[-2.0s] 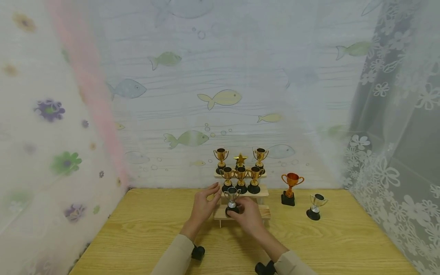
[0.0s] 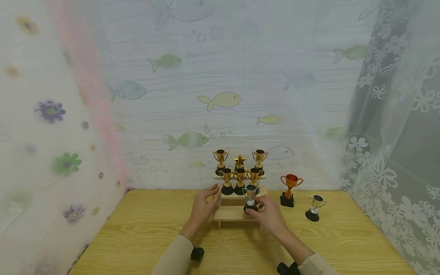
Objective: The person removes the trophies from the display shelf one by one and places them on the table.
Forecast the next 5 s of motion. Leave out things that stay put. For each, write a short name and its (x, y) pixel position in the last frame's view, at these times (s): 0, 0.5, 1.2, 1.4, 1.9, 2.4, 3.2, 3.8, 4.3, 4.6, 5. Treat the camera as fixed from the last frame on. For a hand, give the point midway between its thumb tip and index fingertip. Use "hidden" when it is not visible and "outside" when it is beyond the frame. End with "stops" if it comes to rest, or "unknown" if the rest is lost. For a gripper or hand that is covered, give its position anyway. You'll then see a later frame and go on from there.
small silver trophy cup: (251, 199) (254, 198) (259, 198) (261, 197) (265, 196) (270, 196) (276, 196) (279, 196) (279, 197) (277, 197) (275, 198)
right hand: (246, 206) (249, 206) (255, 206) (256, 205) (261, 204) (266, 203) (271, 203) (274, 203) (274, 204) (272, 203) (270, 204)

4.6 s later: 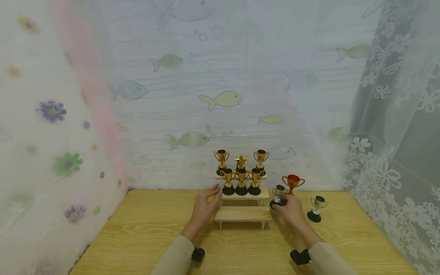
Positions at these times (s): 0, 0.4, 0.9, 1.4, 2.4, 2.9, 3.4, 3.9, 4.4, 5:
right hand: (273, 204) (271, 204) (272, 206) (272, 207) (276, 209) (279, 211) (280, 210) (276, 206) (271, 201) (262, 194)

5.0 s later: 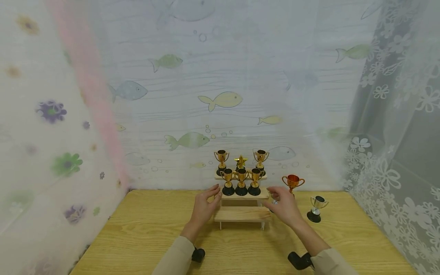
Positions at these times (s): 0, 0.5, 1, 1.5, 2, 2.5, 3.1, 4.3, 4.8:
small gold trophy cup: (255, 182) (255, 182) (255, 182) (255, 181) (255, 182) (255, 181) (257, 182) (263, 187) (265, 190)
right hand: (262, 194) (255, 190) (254, 187) (252, 186) (251, 186) (251, 186) (252, 187) (258, 195) (260, 198)

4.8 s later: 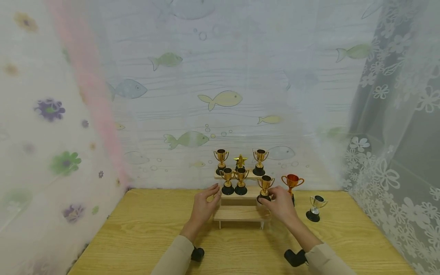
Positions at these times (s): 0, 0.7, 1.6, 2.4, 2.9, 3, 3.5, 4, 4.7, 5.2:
small gold trophy cup: (265, 189) (272, 192) (282, 195) (290, 198) (291, 200) (291, 201) (292, 202) (291, 203) stops
right hand: (260, 197) (266, 200) (277, 203) (285, 206) (286, 208) (286, 208) stops

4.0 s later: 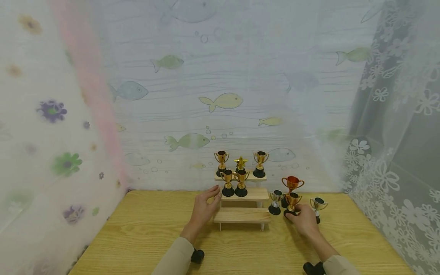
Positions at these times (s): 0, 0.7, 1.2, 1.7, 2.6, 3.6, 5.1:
right hand: (287, 212) (289, 212) (288, 213) (289, 214) (291, 216) (274, 210) (245, 195)

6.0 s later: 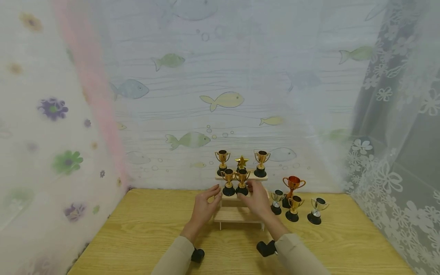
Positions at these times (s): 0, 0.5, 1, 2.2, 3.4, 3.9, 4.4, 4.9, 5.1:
small gold trophy cup: (242, 183) (242, 183) (242, 183) (248, 185) (261, 193) (266, 197) (273, 202) (279, 206) (281, 207)
right hand: (239, 187) (239, 188) (239, 189) (244, 191) (256, 202) (262, 204) (270, 208) (275, 214) (277, 215)

